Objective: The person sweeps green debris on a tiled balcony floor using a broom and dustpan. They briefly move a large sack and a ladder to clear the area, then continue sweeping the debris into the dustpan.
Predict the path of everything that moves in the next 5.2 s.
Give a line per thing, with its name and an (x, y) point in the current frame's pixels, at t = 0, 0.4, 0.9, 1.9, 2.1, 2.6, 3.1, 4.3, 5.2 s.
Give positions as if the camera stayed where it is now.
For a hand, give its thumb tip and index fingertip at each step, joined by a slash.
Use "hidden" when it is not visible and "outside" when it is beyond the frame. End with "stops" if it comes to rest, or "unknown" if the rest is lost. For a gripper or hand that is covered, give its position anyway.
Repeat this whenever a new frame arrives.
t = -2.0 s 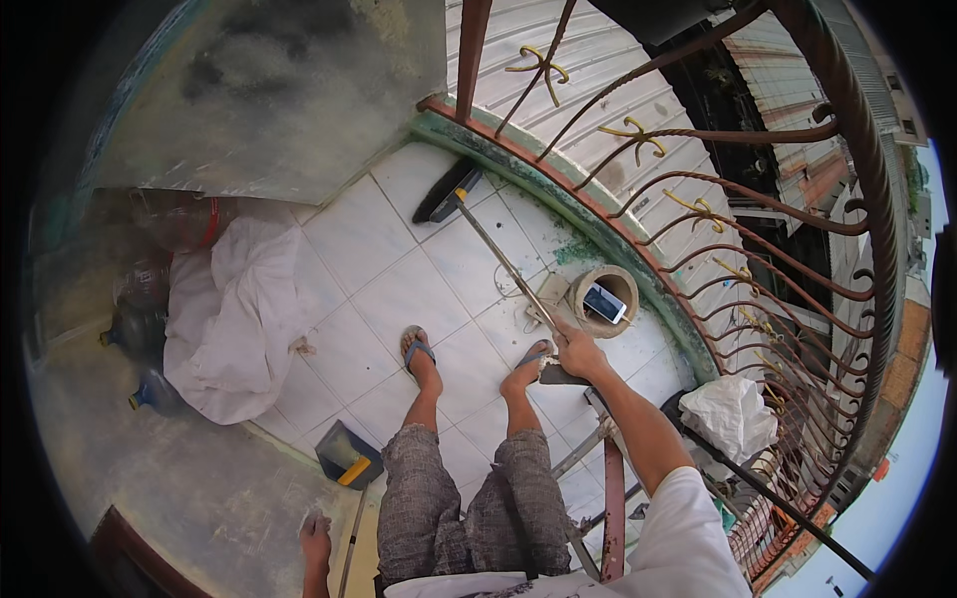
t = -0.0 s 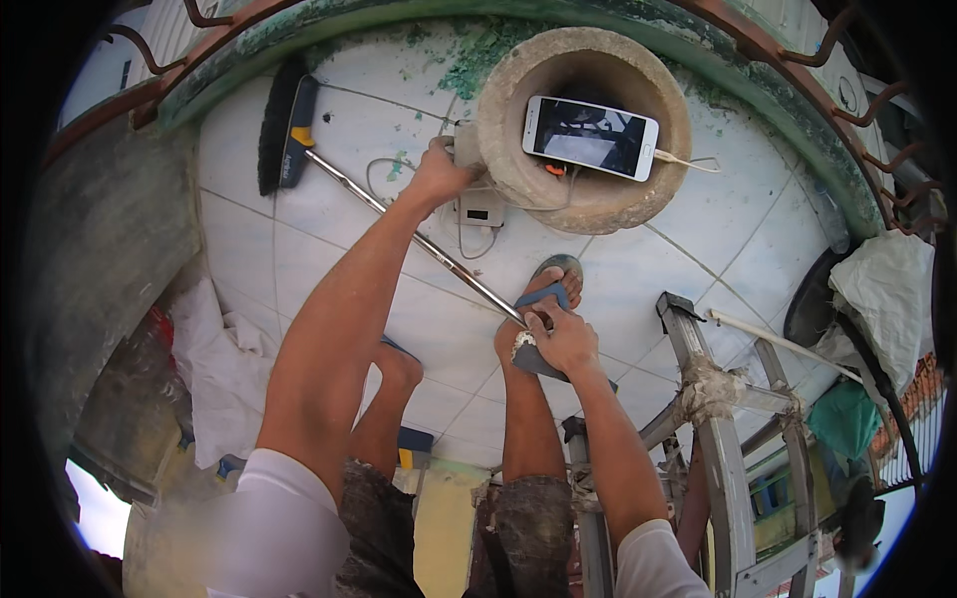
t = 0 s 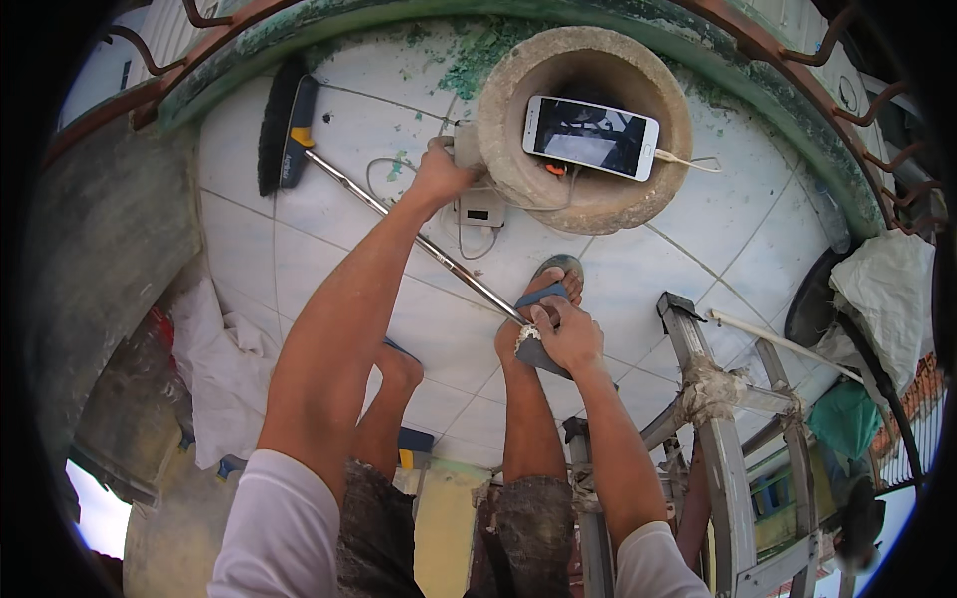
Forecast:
round cement pot: (583, 132) (580, 125) (580, 125) (575, 261) (416, 302) (239, 284) (209, 238) stops
white smartphone: (589, 138) (584, 133) (585, 132) (579, 269) (422, 307) (239, 289) (209, 244) (206, 236) (200, 239)
worn white power bank with cable: (468, 149) (460, 140) (454, 137) (351, 307) (297, 356) (252, 349) (237, 307) (247, 263) (248, 287)
dark paint-stained scraper: (541, 354) (630, 258) (610, 232) (667, 405) (537, 416) (300, 330) (255, 269) (250, 262) (311, 385)
left hand: (489, 167)/(445, 143) (501, 175)/(438, 138) (494, 169)/(428, 145) (431, 334)/(364, 289) (360, 368)/(313, 343) (289, 346)/(265, 351) (260, 304)/(245, 314) (263, 256)/(251, 278) (310, 376)/(321, 359)
right hand: (536, 313)/(545, 300) (636, 191)/(630, 191) (613, 181)/(606, 195) (657, 345)/(655, 327) (517, 368)/(532, 334) (279, 300)/(286, 299) (235, 245)/(240, 251) (236, 235)/(241, 246) (310, 360)/(322, 342)

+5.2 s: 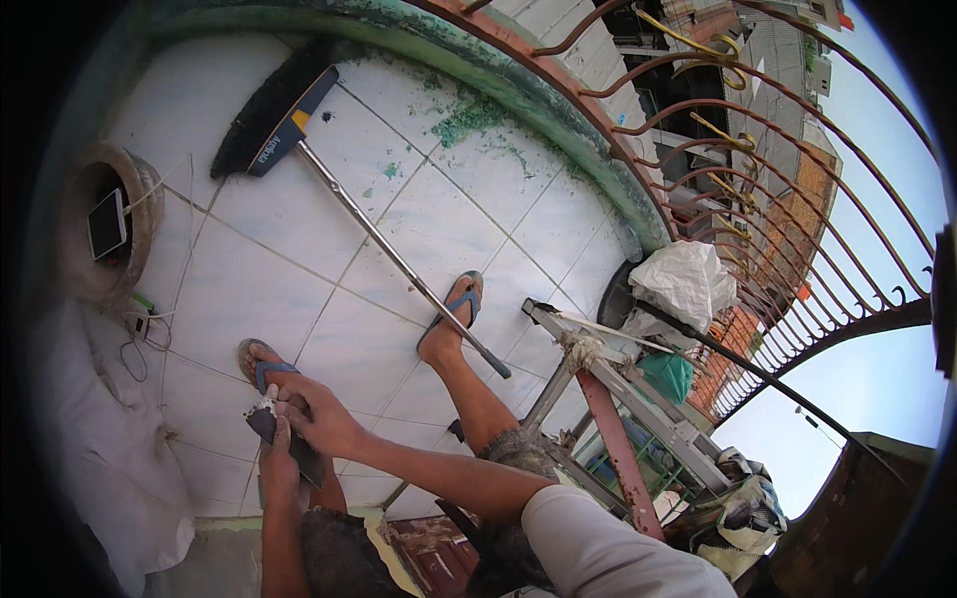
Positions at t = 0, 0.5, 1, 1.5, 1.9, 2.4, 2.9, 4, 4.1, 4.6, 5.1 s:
broom with metal handle and black bristles: (366, 227) (364, 217) (377, 197) (412, 216) (509, 304) (410, 189) (558, 323) (558, 345) (563, 334) (511, 382) (467, 295)
dark paint-stained scraper: (281, 431) (260, 481) (242, 548) (287, 558) (294, 554) (288, 564) (245, 538) (171, 539) (183, 541) (192, 529) (296, 501)
left hand: (278, 419)/(270, 401) (262, 463)/(239, 446) (259, 543)/(222, 521) (304, 558)/(273, 541) (308, 553)/(278, 538) (309, 562)/(274, 539) (262, 540)/(230, 515) (193, 541)/(151, 508) (204, 547)/(164, 515) (222, 534)/(180, 506) (324, 509)/(293, 472)
right hand: (284, 397)/(290, 373) (441, 298)/(442, 270) (493, 297)/(480, 256) (560, 348)/(546, 307) (592, 397)/(586, 367) (523, 290)/(505, 246) (579, 428)/(578, 398) (553, 433)/(558, 410) (552, 445)/(557, 418) (517, 474)/(521, 449) (483, 407)/(482, 374)

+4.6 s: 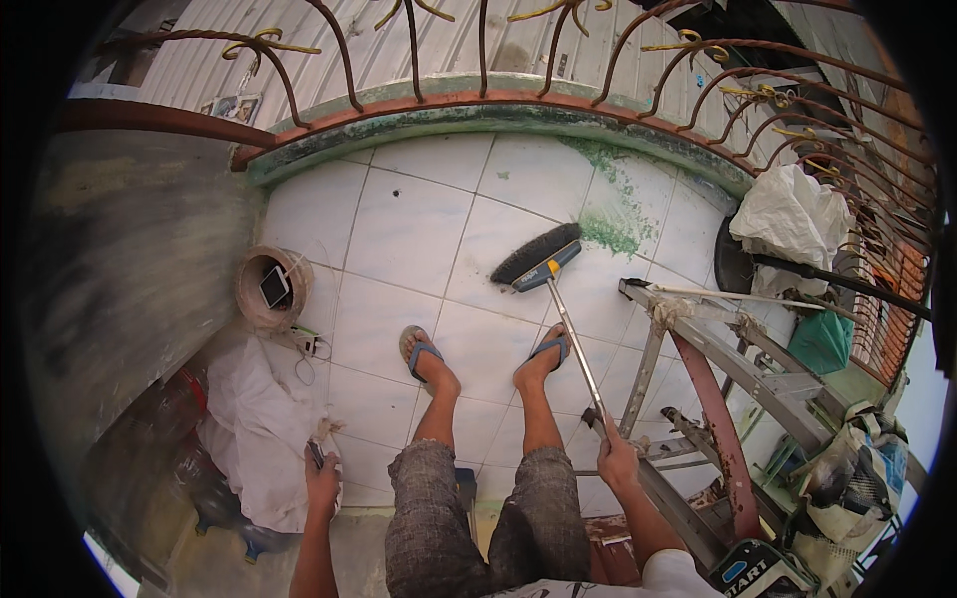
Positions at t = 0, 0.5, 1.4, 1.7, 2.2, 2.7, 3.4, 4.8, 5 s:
broom with metal handle and black bristles: (576, 347) (513, 279) (593, 291) (605, 257) (623, 302) (638, 312) (638, 280) (674, 278) (677, 274)
dark paint-stained scraper: (316, 453) (383, 425) (363, 430) (347, 442) (358, 438) (343, 435) (351, 451) (337, 462) (341, 464)
left hand: (335, 456)/(314, 440) (402, 434)/(388, 409) (383, 435)/(366, 414) (365, 452)/(352, 429) (375, 445)/(361, 425) (361, 441)/(341, 415) (366, 458)/(349, 437) (350, 467)/(330, 451) (356, 467)/(338, 451)
right hand: (604, 442)/(609, 417) (554, 372)/(552, 344) (606, 387)/(608, 367) (613, 341)/(617, 323) (619, 369)/(624, 352) (636, 378)/(641, 360) (636, 338)/(638, 322) (678, 342)/(684, 325) (675, 327)/(675, 317)

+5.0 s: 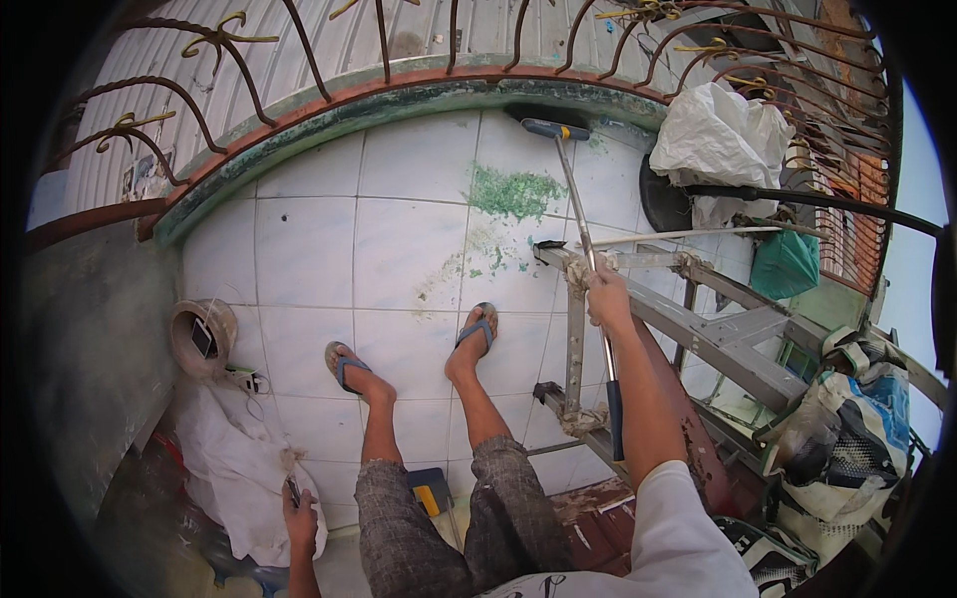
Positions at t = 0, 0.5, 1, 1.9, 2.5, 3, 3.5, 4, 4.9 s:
broom with metal handle and black bristles: (582, 227) (588, 234) (606, 244) (559, 222) (518, 267) (477, 345) (495, 277) (468, 386) (488, 432)
dark paint-stained scraper: (293, 493) (285, 471) (229, 419) (201, 359) (223, 372) (212, 375) (229, 368) (213, 388) (230, 407)
left hand: (305, 494)/(289, 481) (301, 476)/(282, 454) (243, 427)/(233, 404) (213, 374)/(209, 349) (234, 386)/(232, 367) (224, 392)/(221, 366) (242, 381)/(237, 357) (224, 400)/(219, 380) (243, 415)/(232, 396)
right hand: (590, 286)/(592, 273) (582, 274)/(586, 259) (602, 293)/(612, 278) (537, 253)/(551, 242) (502, 377)/(512, 355) (466, 436)/(473, 414) (491, 401)/(502, 371) (485, 493)/(491, 470) (494, 529)/(500, 511)

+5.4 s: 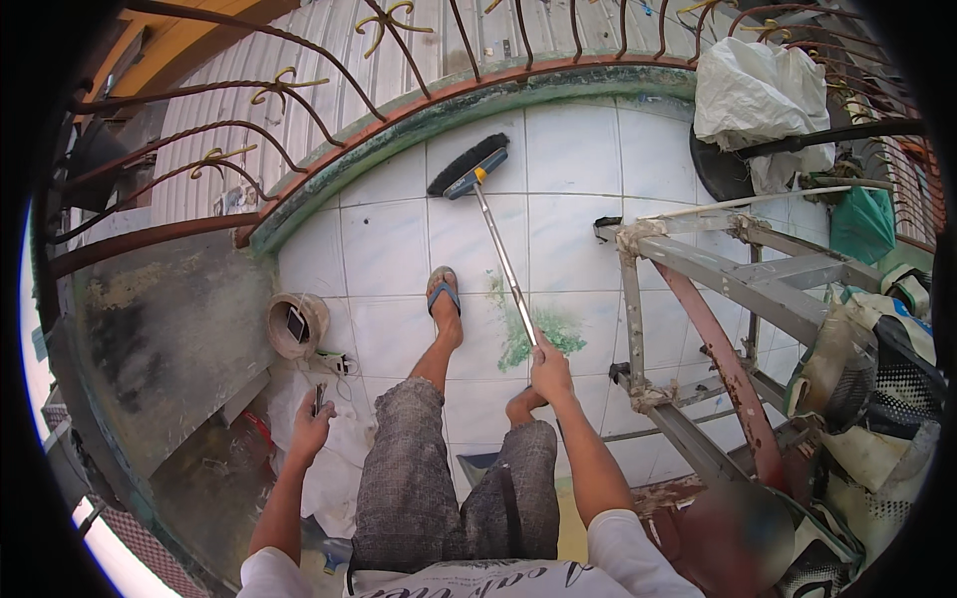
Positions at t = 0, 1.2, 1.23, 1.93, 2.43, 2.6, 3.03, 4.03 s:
broom with metal handle and black bristles: (507, 269) (588, 402) (584, 403) (556, 405) (622, 550) (639, 570) (689, 558) (856, 511)
dark paint-stained scraper: (317, 401) (443, 522) (443, 520) (431, 523) (312, 399) (326, 385) (462, 491) (803, 528)
metal stepladder topped with a printed sack: (748, 321) (748, 321) (748, 321) (748, 321) (748, 321) (748, 321) (748, 321) (799, 318)
left hand: (329, 407)/(319, 391) (449, 526)/(441, 517) (449, 524)/(441, 515) (437, 526)/(429, 517) (333, 403)/(333, 398) (348, 398)/(343, 376) (495, 494)/(479, 476) (854, 546)/(818, 473)
right hand: (538, 357)/(539, 334) (648, 475)/(651, 453) (650, 482)/(653, 461) (617, 473)/(616, 451) (616, 593)/(617, 571) (634, 590)/(627, 577) (704, 560)/(701, 556) unknown

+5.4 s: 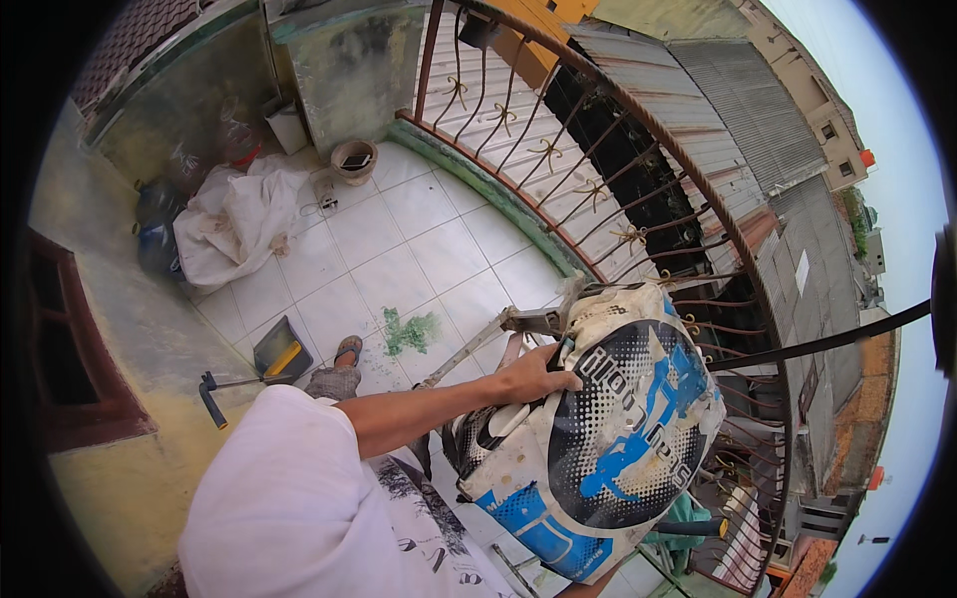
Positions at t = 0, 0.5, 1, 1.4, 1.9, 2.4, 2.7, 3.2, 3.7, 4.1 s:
broom with metal handle and black bristles: (680, 528) (724, 552) (717, 529) (723, 499) (727, 470) (739, 441) (736, 426) (710, 442) (548, 566) (478, 559)
dark paint-stained scraper: (558, 356) (592, 329) (594, 278) (561, 256) (535, 246) (494, 274) (490, 265) (455, 252) (276, 431) (307, 500)
metal stepladder topped with a printed sack: (576, 419) (590, 417) (565, 396) (548, 364) (568, 358) (564, 338) (553, 339) (541, 335) (503, 355) (503, 355)
left hand: (581, 384)/(573, 357) (601, 370)/(589, 324) (605, 335)/(588, 315) (585, 322)/(575, 300) (568, 307)/(564, 276) (531, 347)/(523, 278) (529, 332)/(520, 266) (519, 310)/(496, 243) (300, 429)/(301, 422) (327, 515)/(310, 500)
right hand: (639, 506)/(624, 500) (637, 518)/(624, 513) (655, 526)/(644, 511) (671, 505)/(658, 485) (698, 455)/(680, 434) (707, 427)/(686, 407) (708, 415)/(686, 397) (682, 434)/(666, 409) (553, 583)/(553, 571) (478, 582)/(481, 567)

